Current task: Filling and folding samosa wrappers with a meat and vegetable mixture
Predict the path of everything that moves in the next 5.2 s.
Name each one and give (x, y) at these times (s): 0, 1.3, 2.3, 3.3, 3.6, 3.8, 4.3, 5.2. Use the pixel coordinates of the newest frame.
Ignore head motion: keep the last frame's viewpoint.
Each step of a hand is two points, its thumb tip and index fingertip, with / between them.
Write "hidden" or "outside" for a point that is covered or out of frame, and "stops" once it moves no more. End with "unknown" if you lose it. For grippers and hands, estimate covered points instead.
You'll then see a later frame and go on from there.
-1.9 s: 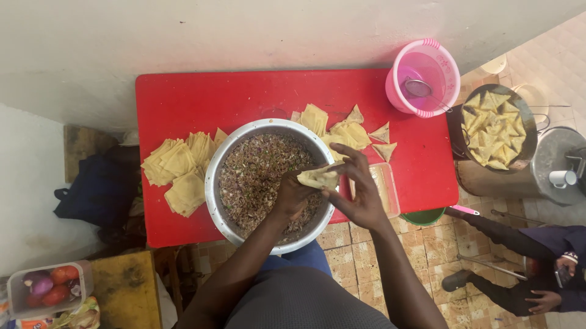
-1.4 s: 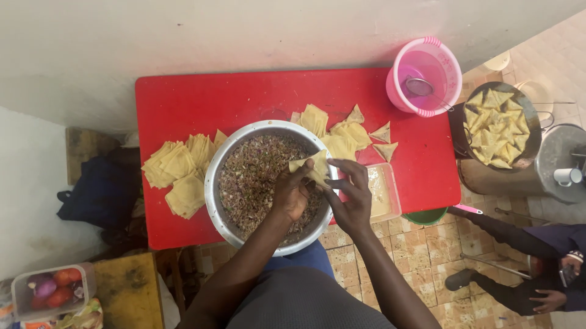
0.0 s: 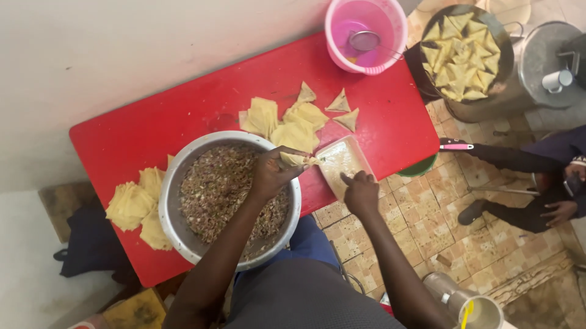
folded triangular samosa: (299, 160) (296, 176) (364, 125) (372, 110) stops
pale yellow samosa wrapper: hidden hidden hidden hidden (291, 139) (291, 139) (265, 165) (220, 225)
left hand: (308, 166)/(307, 150) (307, 188)/(301, 170) (368, 137)/(370, 133) (232, 161)/(215, 140) (223, 192)/(209, 179) (253, 198)/(246, 185) (267, 168)/(262, 134) (235, 253)/(225, 192)
right hand: (350, 189)/(342, 178) (312, 197)/(303, 177) (409, 177)/(419, 168) (337, 160)/(339, 145) (305, 153)/(296, 138) (305, 146)/(301, 137) (296, 141)/(297, 131) (207, 200)/(197, 192)

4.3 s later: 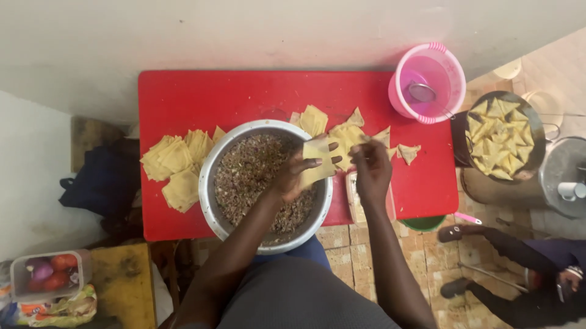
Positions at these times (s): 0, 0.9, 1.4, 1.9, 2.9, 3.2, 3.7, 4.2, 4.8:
pale yellow samosa wrapper: (320, 159) (267, 196) (218, 195) (221, 192) (247, 199) (252, 181) (240, 186) (264, 193) (296, 181)
metal spoon: hidden hidden hidden (274, 227) (268, 198) hidden hidden hidden hidden
left hand: (323, 162)/(325, 132) (268, 226)/(274, 170) (224, 224)/(213, 177) (227, 216)/(214, 171) (253, 220)/(250, 179) (262, 207)/(255, 177) (258, 200)/(261, 194) (277, 199)/(280, 187) (293, 181)/(294, 170)
right hand: (358, 147)/(361, 139) (270, 167)/(265, 157) (300, 195)/(303, 198) (279, 230)/(279, 225) (256, 207)/(267, 186) (264, 211)/(250, 207) (256, 208)/(238, 186) (270, 211)/(270, 193) (370, 207)/(366, 193)

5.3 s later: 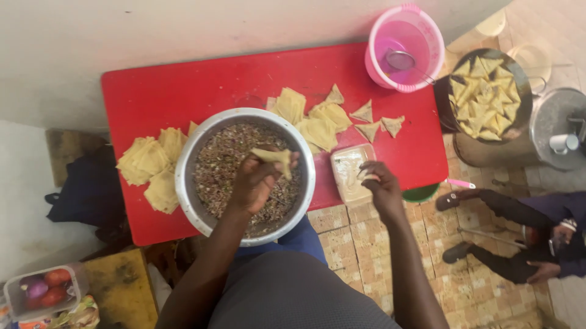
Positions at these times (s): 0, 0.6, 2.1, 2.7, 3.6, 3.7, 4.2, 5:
pale yellow samosa wrapper: (276, 160) (275, 158) (352, 103) stops
pale yellow samosa wrapper: hidden hidden (313, 132) (276, 154) (229, 182) (229, 189) (205, 184) (194, 187)
metal spoon: hidden hidden (270, 193) hidden hidden hidden hidden (241, 209)
left hand: (281, 163)/(281, 149) (275, 162)/(276, 151) (275, 133)/(274, 120) (282, 163)/(279, 127) (246, 212)/(233, 159) (251, 232)/(234, 159) (216, 208)/(205, 163) (204, 213)/(200, 173)
right hand: (363, 182)/(363, 177) (263, 185)/(266, 161) (326, 141)/(322, 132) (301, 136)/(296, 123) (219, 155)/(217, 148) (210, 156)/(211, 149) (266, 197)/(264, 191) (271, 210)/(265, 205)

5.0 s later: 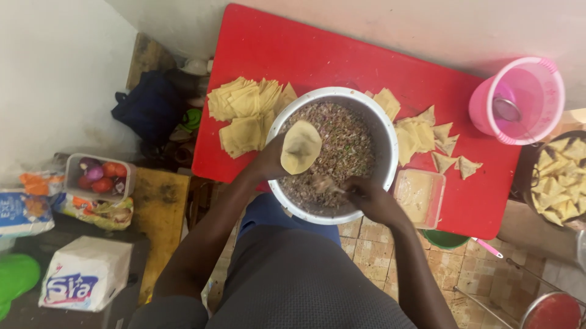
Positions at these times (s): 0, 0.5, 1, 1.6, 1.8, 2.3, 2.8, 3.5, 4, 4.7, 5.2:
pale yellow samosa wrapper: (300, 147) (323, 159) (333, 169) (328, 156) (329, 156) (342, 166) (358, 159) (383, 162) (385, 163) (412, 160) (465, 151)
metal spoon: (328, 186) (346, 156) (326, 171) (306, 187) stops
left hand: (301, 175)/(308, 137) (324, 186)/(332, 154) (340, 199)/(346, 165) (341, 178)/(343, 165) (343, 175)/(347, 163) (359, 165)/(362, 167) (369, 155)/(368, 150) (391, 165)/(393, 152) (385, 172)/(389, 149) (428, 153)/(419, 120) (398, 149)/(393, 131)
right hand: (350, 198)/(344, 191) (363, 177)/(358, 171) (350, 155)/(357, 147) (346, 187)/(340, 155) (349, 162)/(360, 145) (353, 175)/(358, 161) (406, 211)/(410, 197) (459, 195)/(467, 192) (385, 181)/(399, 159) (416, 172)/(429, 163) (423, 157)/(432, 145)

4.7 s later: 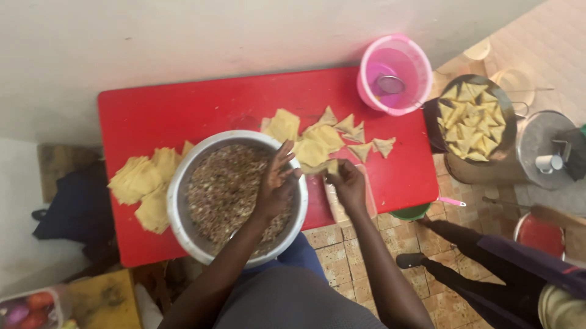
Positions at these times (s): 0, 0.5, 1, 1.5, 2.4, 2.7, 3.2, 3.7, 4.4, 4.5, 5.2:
pale yellow samosa wrapper: (320, 167) (372, 135) stops
pale yellow samosa wrapper: hidden hidden (315, 137) (256, 191) (209, 228) (196, 209) (153, 212) (153, 220) (130, 227) (131, 223) (210, 209)
metal spoon: (234, 234) (234, 234) (234, 234) (234, 234) (236, 234) (237, 234) hidden hidden (232, 185) (242, 197) (230, 251)
left hand: (301, 171)/(287, 141) (284, 173)/(276, 157) (289, 195)/(290, 183) (248, 202)/(241, 176) (217, 286)/(206, 204) (204, 247)/(179, 202) (156, 245)/(133, 218) (158, 251)/(129, 214) (145, 260)/(103, 224) (142, 254)/(104, 222) (211, 236)/(180, 187)
right hand: (325, 178)/(331, 165) (337, 155)/(340, 142) (327, 135)/(322, 126) (254, 186)/(256, 171) (197, 191)/(195, 181) (258, 225)/(256, 222) (266, 216)/(263, 209) (270, 171)/(270, 154) (254, 185)/(246, 179) (259, 199)/(261, 203) (201, 209)/(207, 194)

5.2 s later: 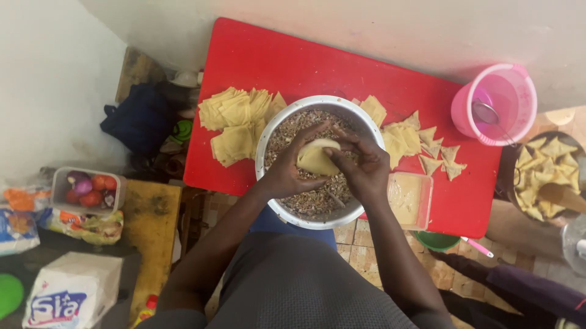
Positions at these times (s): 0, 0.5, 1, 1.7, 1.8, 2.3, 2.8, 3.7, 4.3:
pale yellow samosa wrapper: (319, 157) (320, 169) (284, 163) (282, 163) (282, 158) (317, 165) (315, 174) (329, 156) (332, 165)
metal spoon: (335, 199) (335, 199) (333, 196) (323, 185) (320, 179) (333, 158) hidden hidden hidden
left hand: (328, 179)/(325, 123) (322, 188)/(332, 153) (284, 187)/(287, 144) (280, 184)/(283, 140) (285, 182)/(280, 136) (319, 191)/(324, 147) (314, 197)/(320, 154) (334, 185)/(338, 160) (347, 179)/(341, 169)
right hand: (325, 152)/(335, 141) (329, 149)/(342, 142) (338, 186)/(341, 186) (335, 187)/(331, 184) (342, 190)/(337, 187) (354, 174)/(353, 176) (334, 173)/(331, 176) (350, 186)/(351, 148) (339, 169)/(345, 154)

